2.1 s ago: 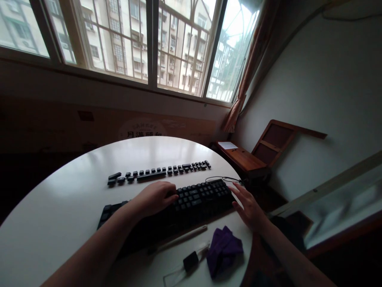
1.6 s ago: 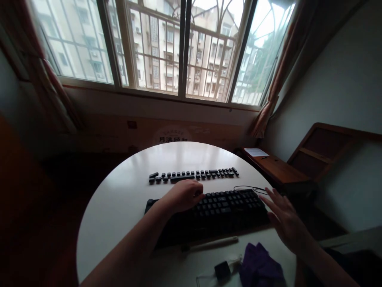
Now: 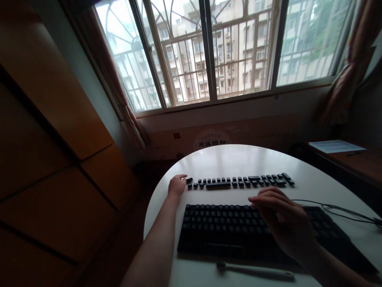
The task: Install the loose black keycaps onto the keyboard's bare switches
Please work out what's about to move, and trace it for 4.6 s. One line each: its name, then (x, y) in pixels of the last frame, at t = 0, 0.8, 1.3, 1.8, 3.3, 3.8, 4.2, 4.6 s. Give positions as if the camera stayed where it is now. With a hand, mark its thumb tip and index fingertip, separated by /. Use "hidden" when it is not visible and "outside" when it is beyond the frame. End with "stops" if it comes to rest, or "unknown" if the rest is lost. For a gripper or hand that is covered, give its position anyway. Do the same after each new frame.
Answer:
wide black keycap: (189, 180) (185, 175) (189, 191) (178, 244) (186, 238) (187, 240) (187, 238) (187, 235)
left hand: (188, 176)/(186, 174) (185, 175)/(183, 173) (184, 193)/(182, 189) (177, 241)/(181, 239) (182, 240)/(185, 238) (184, 239)/(186, 239) (182, 239)/(185, 238) (176, 243)/(187, 237)
right hand: (256, 207)/(249, 203) (257, 203)/(248, 200) (246, 213)/(237, 213) (213, 247)/(203, 248) (196, 242)/(189, 241) (196, 243)/(189, 243) (197, 242)/(189, 239) (204, 233)/(193, 231)

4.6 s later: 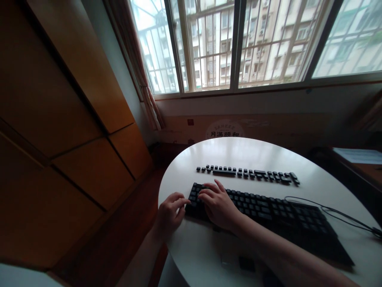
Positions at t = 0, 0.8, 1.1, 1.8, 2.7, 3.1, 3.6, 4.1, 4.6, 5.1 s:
small black keycap: (208, 167) (208, 167) (208, 167) (205, 169) (198, 205) (198, 207) (197, 206) (198, 207) hidden hidden
left hand: (182, 207)/(191, 204) (180, 208)/(191, 204) (181, 208)/(191, 204) (180, 207)/(191, 198) (184, 209)/(192, 204) (184, 209)/(192, 204) (185, 210)/(192, 204) (186, 211)/(196, 204) (189, 216)/(200, 207) (185, 213)/(192, 204)
right hand: (206, 204)/(197, 201) (215, 163)/(213, 163) (208, 163)/(208, 163) (204, 171)/(203, 171) (198, 209)/(197, 210) (198, 210)/(197, 212) (199, 209)/(196, 210) (207, 201)/(201, 199) (219, 168)/(216, 167) (214, 166)/(211, 165)

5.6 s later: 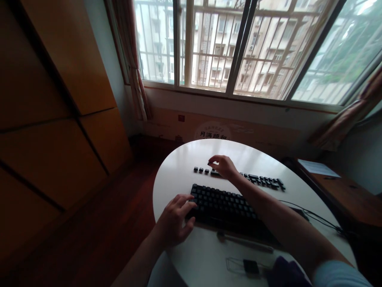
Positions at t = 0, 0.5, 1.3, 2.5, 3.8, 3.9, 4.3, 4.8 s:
small black keycap: (209, 164) (217, 207) (207, 211) hidden hidden hidden hidden hidden
small black keycap: (217, 169) (217, 169) (217, 169) (217, 169) (221, 203) (219, 208) (220, 210) (216, 212)
left hand: (191, 219)/(198, 209) (194, 217)/(201, 201) (197, 217)/(203, 208) (192, 217)/(208, 211) (191, 215)/(202, 215) (192, 216)/(203, 216) (195, 219)/(206, 216) (196, 220)/(214, 212)
right hand: (211, 166)/(209, 165) (212, 211)/(212, 208) (211, 213)/(211, 209) (226, 174)/(220, 173) (221, 201)/(219, 200) (221, 211)/(219, 209) (219, 212)/(217, 212) (218, 214)/(210, 202)

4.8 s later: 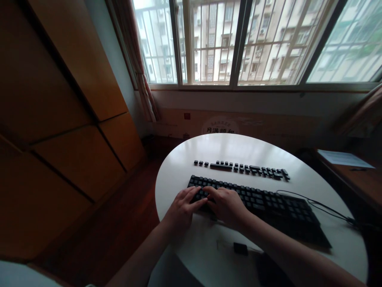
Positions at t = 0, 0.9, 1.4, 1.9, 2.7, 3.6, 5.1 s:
small black keycap: (218, 162) (218, 162) (218, 162) (217, 161) (215, 155) (211, 197) (214, 198)
right hand: (209, 202)/(203, 191) (225, 179)/(219, 176) (221, 159)/(218, 158) (218, 161)/(217, 160) (216, 157)/(215, 153) (214, 201)/(211, 197) (219, 202)/(209, 184)

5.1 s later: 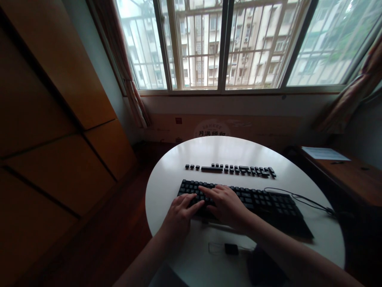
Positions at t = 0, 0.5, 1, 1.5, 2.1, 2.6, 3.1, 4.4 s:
small black keycap: (213, 165) (213, 165) (213, 165) (213, 165) (213, 165) (213, 165) (213, 164) (207, 202)
left hand: (189, 211)/(203, 202) (189, 211)/(203, 201) (192, 211)/(203, 201) (194, 211)/(205, 202) (199, 212)/(206, 204) (198, 212)/(204, 204) stops
right hand: (210, 205)/(200, 188) (209, 206)/(205, 203) (208, 206)/(208, 210) (214, 201)/(211, 205) (219, 176)/(215, 176) (215, 163)/(215, 161) (213, 164)/(213, 164) (211, 206)/(210, 206)

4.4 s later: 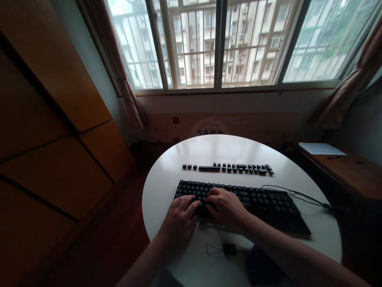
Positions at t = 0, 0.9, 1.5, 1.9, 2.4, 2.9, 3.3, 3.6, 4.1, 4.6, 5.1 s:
small black keycap: (215, 164) (215, 164) (215, 164) (214, 163) (217, 168) (213, 204) (211, 204) (211, 205) (211, 202) hidden hidden
left hand: (193, 216)/(201, 204) (197, 212)/(205, 204) (196, 213)/(206, 204) (196, 213)/(206, 205) (193, 206)/(198, 194) (192, 205)/(197, 191) (192, 201)/(199, 191) (194, 207)/(206, 199) (202, 210)/(210, 198) (208, 213)/(213, 205) (204, 211)/(208, 204)
right hand: (208, 207)/(208, 207) (218, 177)/(215, 177) (212, 161)/(214, 160) (212, 162)/(213, 162) (219, 171)/(216, 170) (215, 205)/(210, 206) (213, 207)/(208, 209) (213, 210)/(210, 208) (227, 187)/(222, 185) (226, 162)/(223, 161) (220, 165)/(217, 165)

